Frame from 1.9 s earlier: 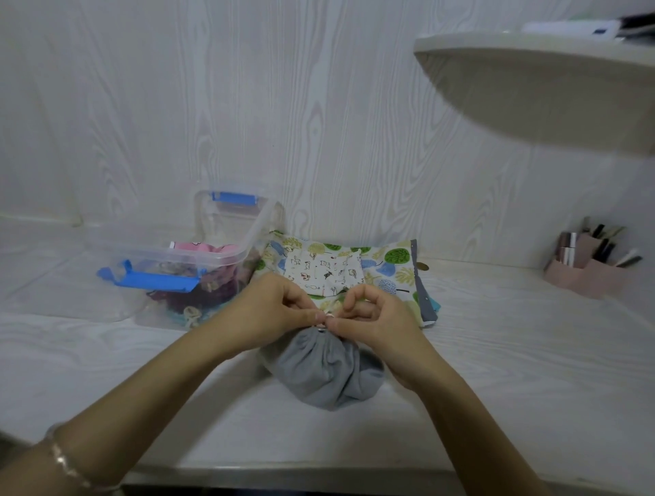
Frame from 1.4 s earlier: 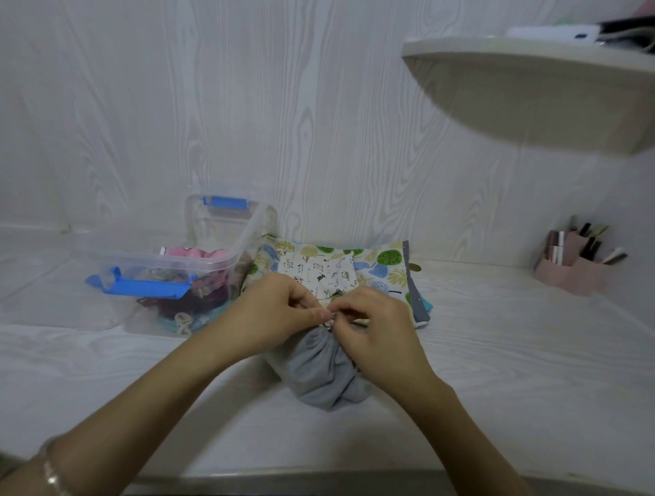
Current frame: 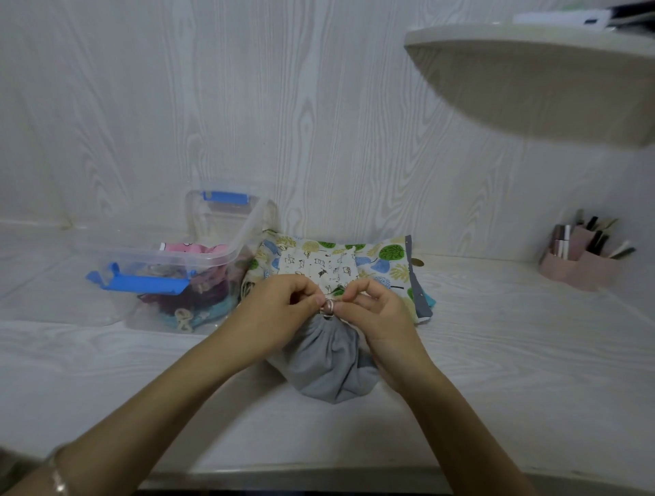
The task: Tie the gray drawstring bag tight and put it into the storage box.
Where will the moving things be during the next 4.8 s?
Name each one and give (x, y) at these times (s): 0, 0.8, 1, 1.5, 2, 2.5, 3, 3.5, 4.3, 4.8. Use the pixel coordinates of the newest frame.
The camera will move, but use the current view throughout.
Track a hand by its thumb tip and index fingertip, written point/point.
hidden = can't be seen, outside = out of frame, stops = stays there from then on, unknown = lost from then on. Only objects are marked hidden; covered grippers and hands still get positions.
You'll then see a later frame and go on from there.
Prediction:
gray drawstring bag: (325, 360) (322, 346) (326, 360) (323, 368) (320, 368) (317, 372) (314, 374) (314, 372) (320, 369) (319, 369)
left hand: (323, 296)/(324, 311) (305, 297)/(311, 299) (310, 295)/(314, 302) (318, 303)/(318, 309) (307, 309)/(304, 317) (324, 315)/(341, 298) (314, 326)/(304, 307) (319, 327)/(317, 305) (323, 303)/(326, 322) (319, 309)/(330, 322)
right hand: (332, 309)/(342, 302) (356, 306)/(355, 316) (361, 302)/(350, 322) (315, 325)/(308, 331) (309, 323)/(304, 318) (306, 333)/(304, 332) (320, 324)/(312, 312) (320, 320)/(311, 321) (329, 315)/(323, 325) (322, 312)/(319, 306)

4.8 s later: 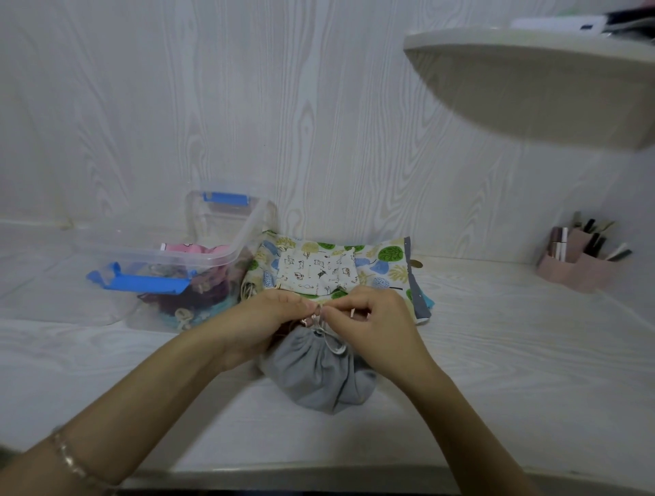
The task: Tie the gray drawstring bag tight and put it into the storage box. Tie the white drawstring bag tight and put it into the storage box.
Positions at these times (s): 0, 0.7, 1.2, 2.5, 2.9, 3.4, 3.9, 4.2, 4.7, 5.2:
gray drawstring bag: (318, 369) (322, 363) (340, 311) (132, 224) (155, 253) (179, 264) (202, 245) stops
white printed drawstring bag: (318, 271) (318, 271) (318, 271) (318, 271) (318, 271) (318, 271) (318, 271) (333, 261) (328, 264) (342, 266)
left hand: (318, 309)/(329, 322) (299, 302)/(301, 319) (298, 278)/(327, 374) (186, 215)/(189, 221) (175, 272)/(175, 285) (170, 279)/(173, 277) (284, 208)/(295, 204) (287, 267)/(289, 258) (315, 263)/(302, 275) (324, 264)/(307, 275)
right hand: (322, 312)/(318, 306) (340, 323)/(338, 318) (340, 270)/(337, 264) (161, 247)/(191, 258) (205, 258)/(213, 246) (210, 268)/(201, 255) (296, 270)/(281, 256) (295, 279)/(293, 289) (329, 287)/(331, 274) (367, 246)/(349, 248)

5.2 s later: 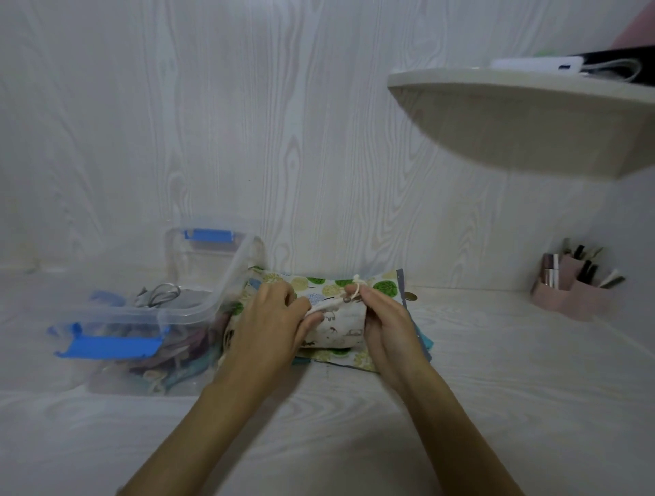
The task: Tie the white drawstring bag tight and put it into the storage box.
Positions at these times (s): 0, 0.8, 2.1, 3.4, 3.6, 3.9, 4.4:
white printed drawstring bag: (336, 324) (342, 335) (321, 374) (325, 366) (325, 376) (322, 377) (322, 369)
left hand: (315, 311)/(296, 322) (310, 291)/(304, 331) (319, 321)/(309, 298) (305, 326)/(299, 339) (331, 335)/(335, 316) (326, 331)/(330, 326) (329, 323)/(329, 337)
right hand: (360, 288)/(341, 292) (402, 276)/(390, 278) (323, 317)/(317, 333) (338, 313)/(341, 334) (326, 321)/(320, 334) (322, 324)/(320, 334) (325, 330)/(332, 316)

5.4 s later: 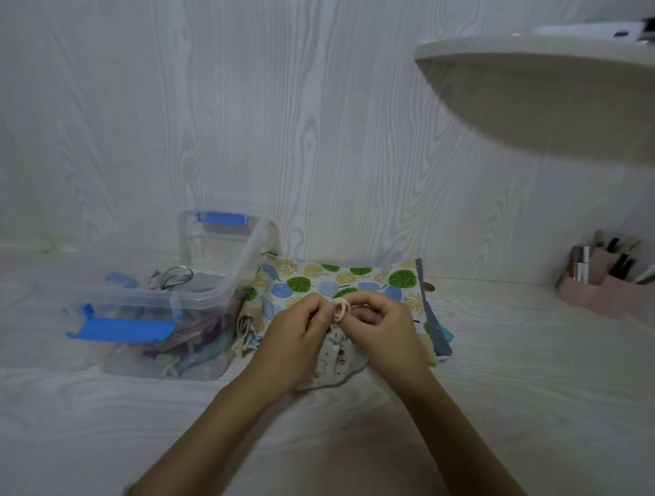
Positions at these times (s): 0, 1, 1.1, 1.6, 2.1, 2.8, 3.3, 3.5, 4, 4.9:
white printed drawstring bag: (336, 358) (345, 336) (345, 341) (323, 378) (335, 359) (335, 367) (328, 367) (329, 368) (331, 358) (330, 356)
left hand: (333, 305)/(332, 327) (323, 304)/(317, 327) (325, 297)/(312, 327) (318, 288)/(336, 288) (326, 318)/(331, 316) (335, 322)/(337, 325) (325, 314)/(323, 333) (330, 316)/(325, 333) (334, 313)/(332, 322) (328, 311)/(336, 312)
right hand: (334, 312)/(336, 296) (398, 274)/(382, 274) (390, 277)/(371, 282) (321, 327)/(329, 359) (338, 306)/(337, 332) (331, 320)/(344, 309) (332, 322)/(323, 311) (331, 320)/(322, 320) (338, 318)/(321, 325) (344, 311)/(338, 310)

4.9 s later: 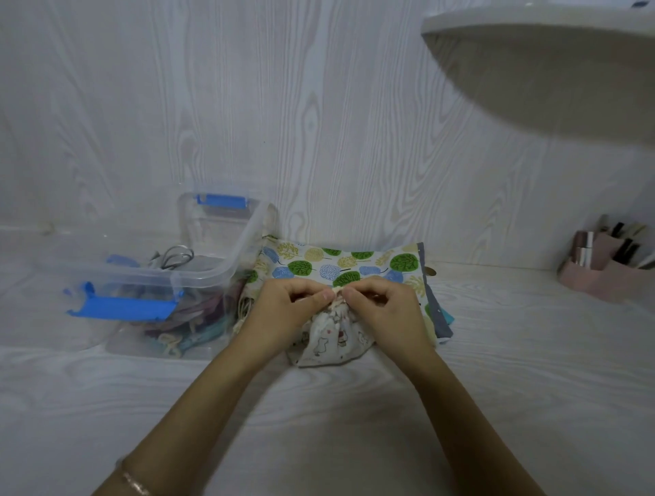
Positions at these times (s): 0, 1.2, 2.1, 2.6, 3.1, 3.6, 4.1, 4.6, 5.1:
white printed drawstring bag: (332, 336) (338, 338) (334, 359) (329, 365) (323, 369) (324, 367) (332, 354) (331, 348) (335, 343)
left hand: (329, 293)/(337, 293) (335, 290)/(329, 296) (344, 318)/(350, 297) (336, 323)/(324, 310) (329, 332)/(322, 313) (330, 334)/(323, 312) (334, 315)/(336, 311) (336, 308)/(333, 309) (336, 310)/(335, 304)
right hand: (346, 292)/(340, 292) (337, 304)/(327, 313) (337, 321)/(336, 333) (330, 327)/(330, 326) (326, 330)/(315, 309) (331, 325)/(334, 333) (334, 309)/(325, 321) (331, 308)/(331, 309) (344, 298)/(341, 304)

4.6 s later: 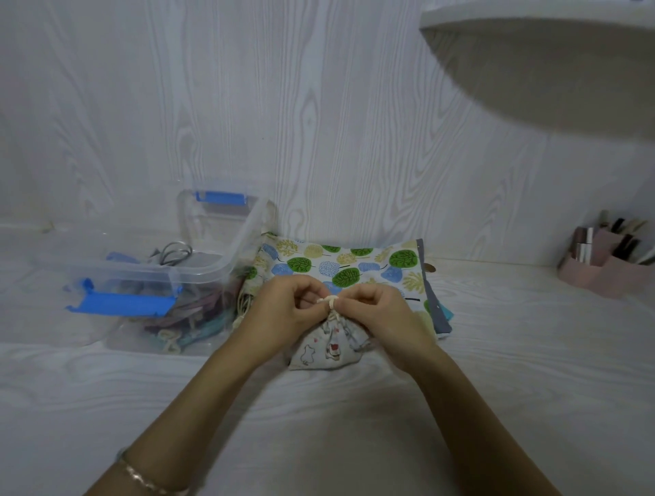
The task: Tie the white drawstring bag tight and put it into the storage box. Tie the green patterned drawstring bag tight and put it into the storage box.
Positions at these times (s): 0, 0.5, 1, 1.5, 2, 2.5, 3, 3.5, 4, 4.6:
white printed drawstring bag: (330, 344) (334, 339) (335, 339) (360, 257) (209, 142) (182, 253) (188, 266) (189, 257) stops
green tree-patterned drawstring bag: (338, 276) (338, 276) (338, 276) (338, 276) (338, 276) (338, 276) (338, 276) (338, 276) (344, 282) (369, 292)
left hand: (335, 304)/(331, 305) (335, 306)/(334, 300) (320, 299)/(322, 295) (313, 226)/(373, 299) (202, 116)/(239, 141) (165, 223)/(178, 220) (186, 272)/(195, 271) (286, 292)/(290, 287) (272, 292)/(278, 279) (335, 217)/(344, 209)
right hand: (330, 304)/(330, 305) (343, 294)/(339, 300) (348, 308)/(343, 295) (361, 239)/(363, 226) (212, 158)/(212, 142) (155, 222)/(179, 244) (194, 262)/(200, 248) (333, 277)/(320, 263) (337, 307)/(323, 305) (349, 237)/(344, 227)

